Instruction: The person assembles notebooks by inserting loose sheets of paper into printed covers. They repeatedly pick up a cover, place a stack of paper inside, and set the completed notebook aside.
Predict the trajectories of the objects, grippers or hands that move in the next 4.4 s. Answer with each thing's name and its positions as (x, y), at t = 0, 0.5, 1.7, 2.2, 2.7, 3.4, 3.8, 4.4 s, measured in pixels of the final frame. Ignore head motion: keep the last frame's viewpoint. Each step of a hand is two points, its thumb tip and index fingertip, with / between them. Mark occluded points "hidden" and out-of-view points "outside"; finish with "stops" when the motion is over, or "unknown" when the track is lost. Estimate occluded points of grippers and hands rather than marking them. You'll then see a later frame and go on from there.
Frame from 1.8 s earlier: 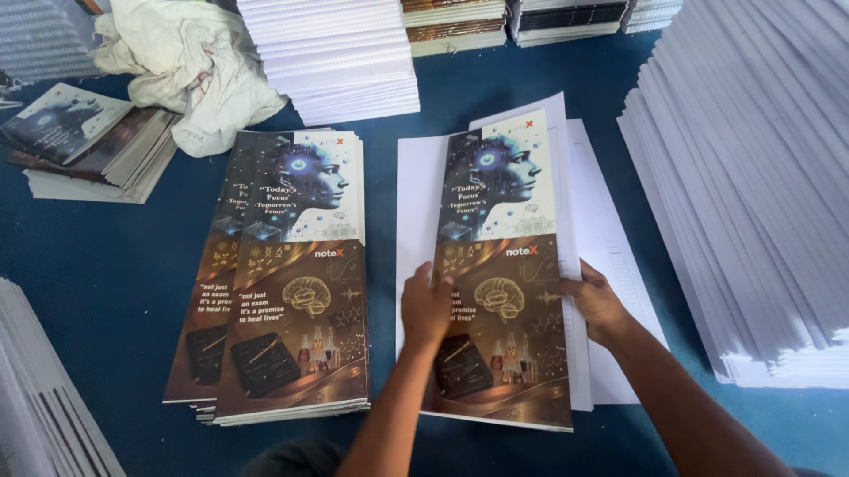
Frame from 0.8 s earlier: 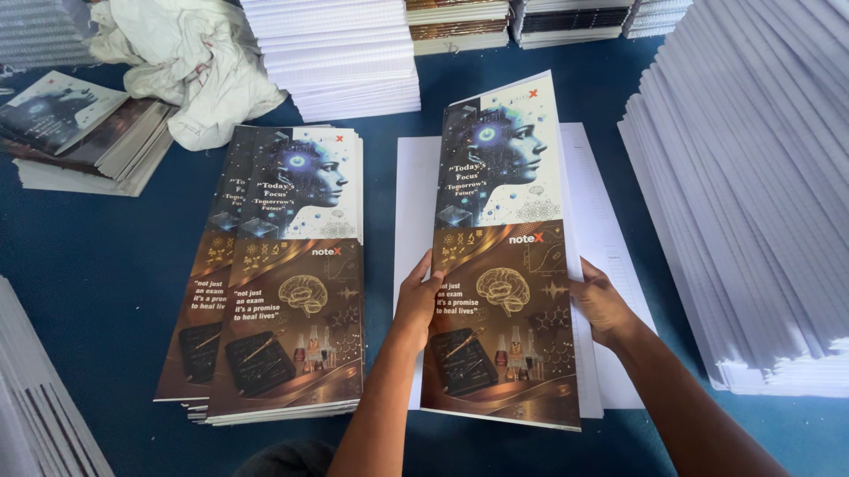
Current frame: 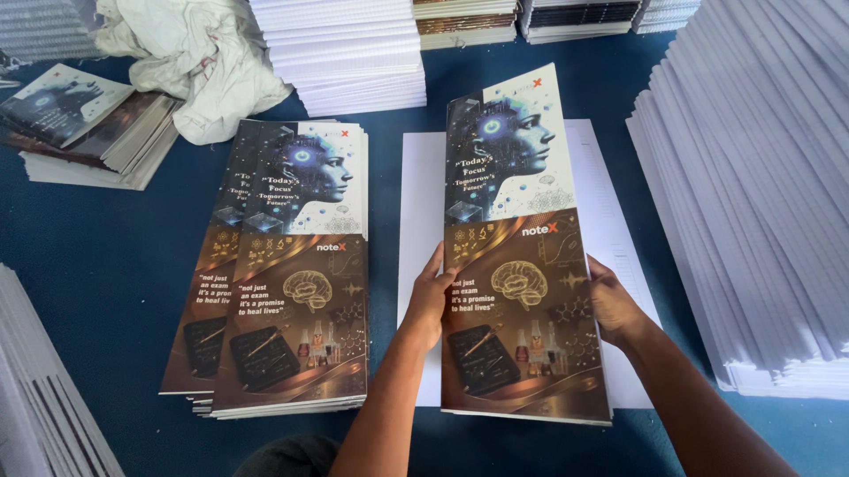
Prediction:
notebook with printed noteX cover and white pages: (515, 244) (519, 241) (514, 257) (513, 256) (511, 255) (500, 256) (460, 245) (232, 263)
left hand: (450, 271)/(444, 244) (456, 270)/(448, 244) (466, 285)/(469, 273) (464, 283)/(465, 273) (478, 299)/(468, 270) (469, 303)/(457, 263) (426, 296)/(416, 252) (188, 338)/(173, 282)
right hand: (561, 275)/(553, 255) (556, 275)/(548, 259) (559, 277)/(547, 273) (569, 255)/(557, 278) (539, 289)/(548, 286) (533, 295)/(539, 284) (501, 288)/(502, 268) (289, 301)/(288, 266)

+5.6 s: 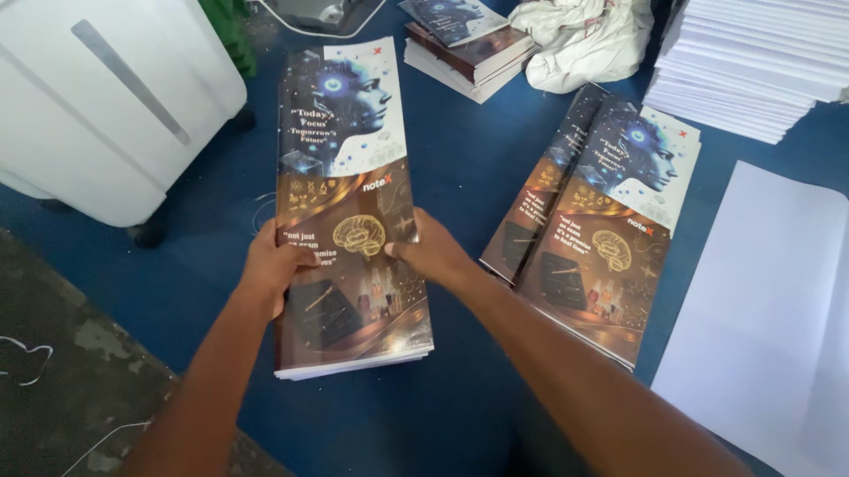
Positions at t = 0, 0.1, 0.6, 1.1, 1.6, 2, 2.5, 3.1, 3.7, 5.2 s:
notebook with printed noteX cover and white pages: (349, 207) (346, 211) (351, 220) (350, 220) (347, 222) (346, 222) (342, 222) (345, 205) stops
folded white index sheet: (783, 325) (783, 325) (783, 325) (783, 325) (783, 325) (783, 325) (783, 325) (783, 325) (783, 325) outside
left hand: (314, 260)/(304, 224) (311, 264)/(301, 231) (317, 259)/(299, 234) (313, 255)/(312, 262) (316, 263)/(296, 243) (316, 262)/(292, 234) (316, 254)/(258, 215) (557, 211)/(551, 177) (738, 312)/(715, 285) (729, 326)/(704, 326)
right hand: (389, 248)/(399, 218) (382, 254)/(394, 223) (383, 255)/(395, 234) (380, 255)/(393, 220) (379, 257)/(399, 211) (381, 259)/(411, 224) (404, 236)/(428, 206) (660, 252)/(658, 230) (754, 403)/(762, 376) (755, 404)/(760, 406)

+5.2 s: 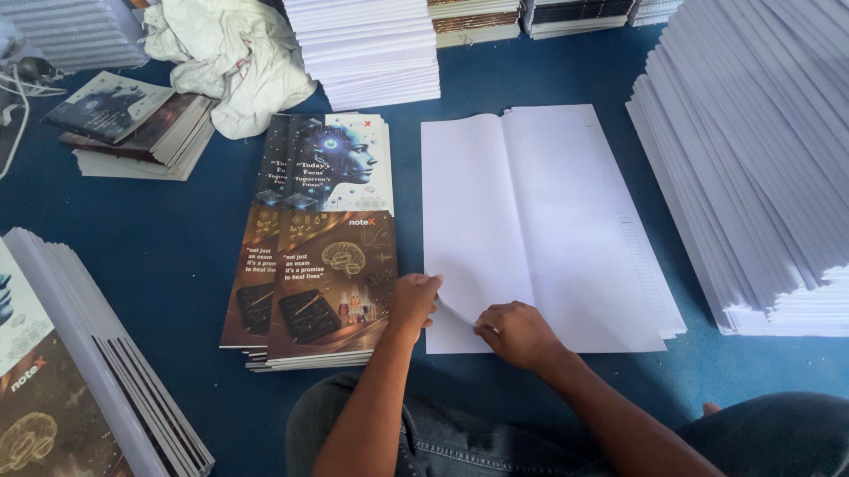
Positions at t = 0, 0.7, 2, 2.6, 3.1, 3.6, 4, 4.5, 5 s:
folded bundle of white ruled paper: hidden hidden outside outside outside outside outside outside (639, 176)
left hand: (441, 278)/(435, 285) (451, 279)/(444, 296) (450, 293)/(433, 273) (447, 294)/(434, 273) (443, 296)/(430, 275) (442, 298)/(429, 276) (444, 292)/(435, 280) (437, 269)/(439, 267) (455, 260)/(451, 246)
right hand: (478, 331)/(483, 329) (476, 330)/(490, 328) outside outside outside outside outside outside (687, 167)/(686, 144)

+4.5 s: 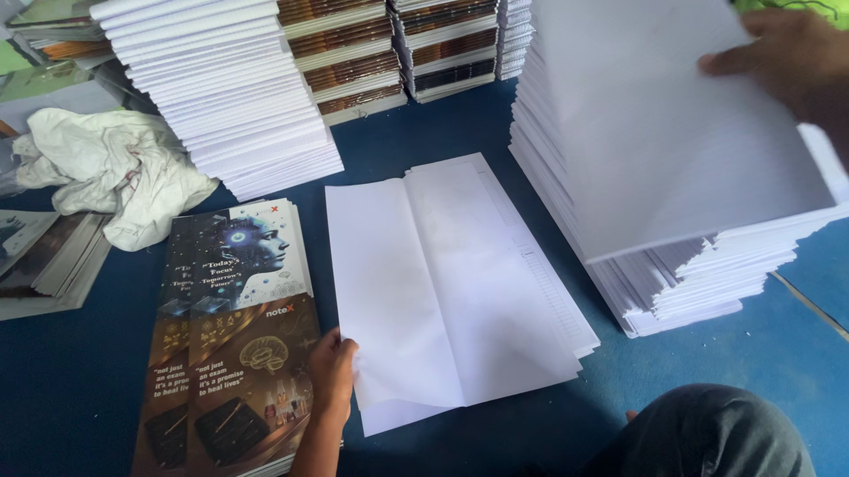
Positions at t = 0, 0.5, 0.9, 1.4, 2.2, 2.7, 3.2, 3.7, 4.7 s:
folded white index sheet: (438, 285) (424, 286) (418, 288) (469, 267) (469, 273) (460, 259) (454, 255) stops
folded bundle of white ruled paper: (670, 113) (511, 222) (494, 248) (516, 245) (499, 260) (477, 255) (459, 255) stops
left hand: (356, 341)/(360, 337) (367, 331)/(364, 316) (399, 313)/(393, 295) (451, 281)/(459, 278) (423, 295)/(426, 286) (405, 274)/(409, 264) (401, 272)/(405, 256) (397, 270)/(400, 256) (404, 261)/(410, 264)
right hand: (703, 62)/(717, 52) (543, 211)/(541, 190) (521, 249)/(523, 231) (520, 262)/(524, 251) (502, 263)/(502, 254) (494, 248)/(493, 244) (487, 256)/(483, 239) (485, 260)/(483, 239) (479, 262)/(479, 247)

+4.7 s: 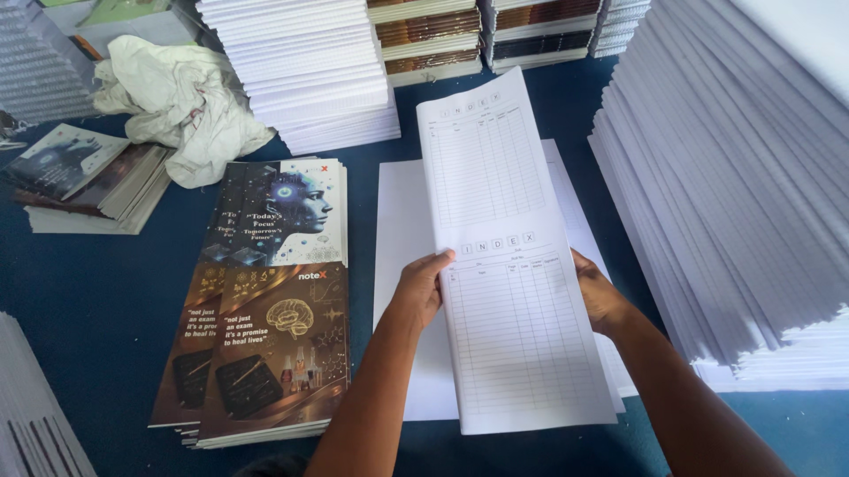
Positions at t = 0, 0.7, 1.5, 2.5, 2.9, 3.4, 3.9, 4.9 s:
printed noteX cover with blue face and gold brain: (283, 290) (283, 290) (283, 290) (283, 290) (283, 290) (283, 290) (286, 282) (347, 263)
folded white index sheet: (507, 254) (511, 252) (512, 275) (500, 274) stops
folded bundle of white ruled paper: (509, 254) (512, 252) (514, 275) (503, 274) stops
left hand: (451, 251)/(457, 255) (471, 247)/(468, 244) (475, 266)/(475, 269) (464, 318)/(467, 323) (467, 321)/(468, 328) (435, 309)/(431, 319) (358, 315)/(306, 286) (396, 287)/(388, 280)
right hand: (536, 268)/(538, 249) (537, 272)/(524, 256) (540, 278)/(543, 271) (522, 311)/(532, 313) (523, 306)/(530, 294) (525, 310)/(533, 299) (521, 309)/(531, 298) (523, 304)/(533, 291)

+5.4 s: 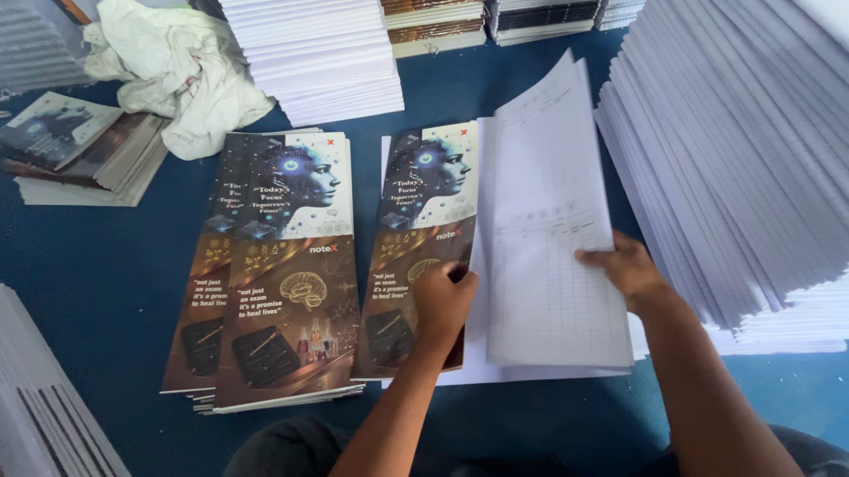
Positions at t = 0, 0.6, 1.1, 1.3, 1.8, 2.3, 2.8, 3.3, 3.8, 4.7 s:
printed noteX cover with blue face and gold brain: (422, 249) (431, 248) (463, 244) (477, 247) (482, 253) (495, 252) (498, 243) (495, 239) stops
folded white index sheet: (550, 228) (588, 196) (554, 224) (559, 227) (555, 231) (526, 122) hidden hidden hidden hidden
folded bundle of white ruled paper: (557, 228) (590, 196) (557, 224) (559, 227) (558, 231) (528, 122) hidden hidden hidden hidden
left hand: (473, 275)/(466, 268) (481, 263)/(477, 263) (515, 267)/(511, 264) (534, 275)/(529, 272) (441, 274)/(418, 262) (441, 266)/(439, 245) (438, 256)/(438, 234) (436, 251)/(437, 227) stops
right hand: (579, 256)/(590, 238) (614, 234)/(619, 219) (565, 254)/(566, 240) (555, 259)/(553, 245) (544, 261)/(543, 248) (548, 264)/(538, 251) (546, 267)/(540, 254) (548, 271)/(541, 256) (546, 269)/(539, 257) (543, 270)/(535, 262)

